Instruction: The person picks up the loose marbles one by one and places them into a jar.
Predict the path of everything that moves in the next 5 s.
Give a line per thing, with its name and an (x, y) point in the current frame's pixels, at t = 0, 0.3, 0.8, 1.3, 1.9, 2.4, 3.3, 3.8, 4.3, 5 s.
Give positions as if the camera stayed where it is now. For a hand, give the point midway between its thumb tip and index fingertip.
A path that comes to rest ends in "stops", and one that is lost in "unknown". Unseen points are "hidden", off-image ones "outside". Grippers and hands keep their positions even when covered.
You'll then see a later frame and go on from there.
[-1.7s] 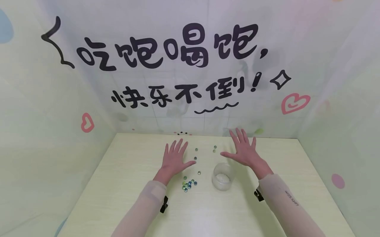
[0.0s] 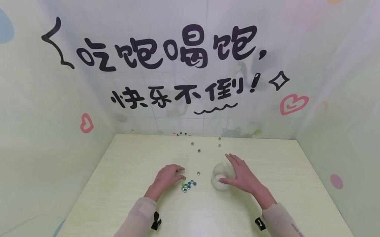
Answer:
greenish glass marble: (184, 178) (184, 178) (184, 178) (184, 178) (184, 178) (184, 177) (184, 173) (185, 170) (186, 169) (190, 168)
left hand: (179, 174) (180, 176) (180, 177) (179, 177) (179, 178) (179, 177) (179, 173) (180, 170) (181, 169) (185, 168)

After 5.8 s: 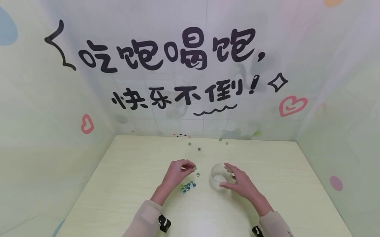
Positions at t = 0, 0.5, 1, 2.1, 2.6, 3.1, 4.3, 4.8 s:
greenish glass marble: (195, 168) (198, 167) (204, 168) (212, 169) (215, 171) (217, 171) hidden hidden
left hand: (190, 168) (193, 168) (199, 167) (207, 169) (210, 170) (211, 170) (212, 170) (207, 168)

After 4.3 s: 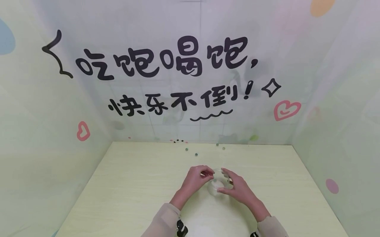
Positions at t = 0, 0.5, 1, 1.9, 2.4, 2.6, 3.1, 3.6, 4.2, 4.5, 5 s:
left hand: (209, 175) (204, 173) (198, 171) (189, 171) (190, 170) (191, 170) (191, 171) (191, 173) (191, 175) stops

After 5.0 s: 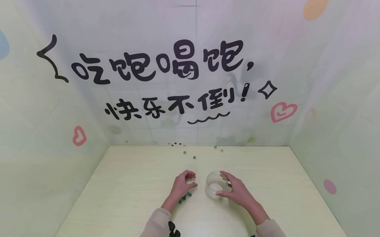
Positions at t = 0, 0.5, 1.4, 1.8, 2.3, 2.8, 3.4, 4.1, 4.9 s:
clear glass marble: (194, 183) (194, 183) (194, 183) (194, 183) (194, 184) (193, 183) (194, 182) (199, 175) (206, 177)
left hand: (191, 180) (192, 180) (191, 182) (191, 183) (190, 182) (190, 182) (190, 181) (195, 173) (202, 175)

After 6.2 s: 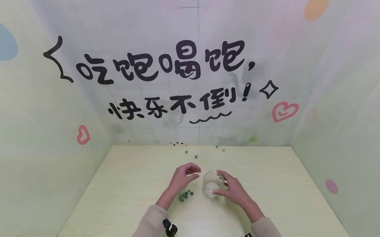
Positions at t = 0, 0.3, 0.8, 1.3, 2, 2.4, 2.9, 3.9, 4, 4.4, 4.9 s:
left hand: (195, 172) (190, 172) (188, 176) (195, 182) (197, 181) (197, 181) (200, 180) (203, 182) stops
right hand: (209, 180) (209, 180) (209, 180) (209, 180) (207, 179) (206, 180) (207, 180) (224, 161) (224, 159) (222, 156) (222, 153)

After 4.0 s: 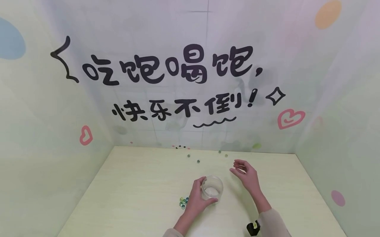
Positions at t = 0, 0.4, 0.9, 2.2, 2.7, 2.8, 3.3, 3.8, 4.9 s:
right hand: (228, 164) (226, 161) (226, 158) (225, 156) (225, 155) (224, 154) stops

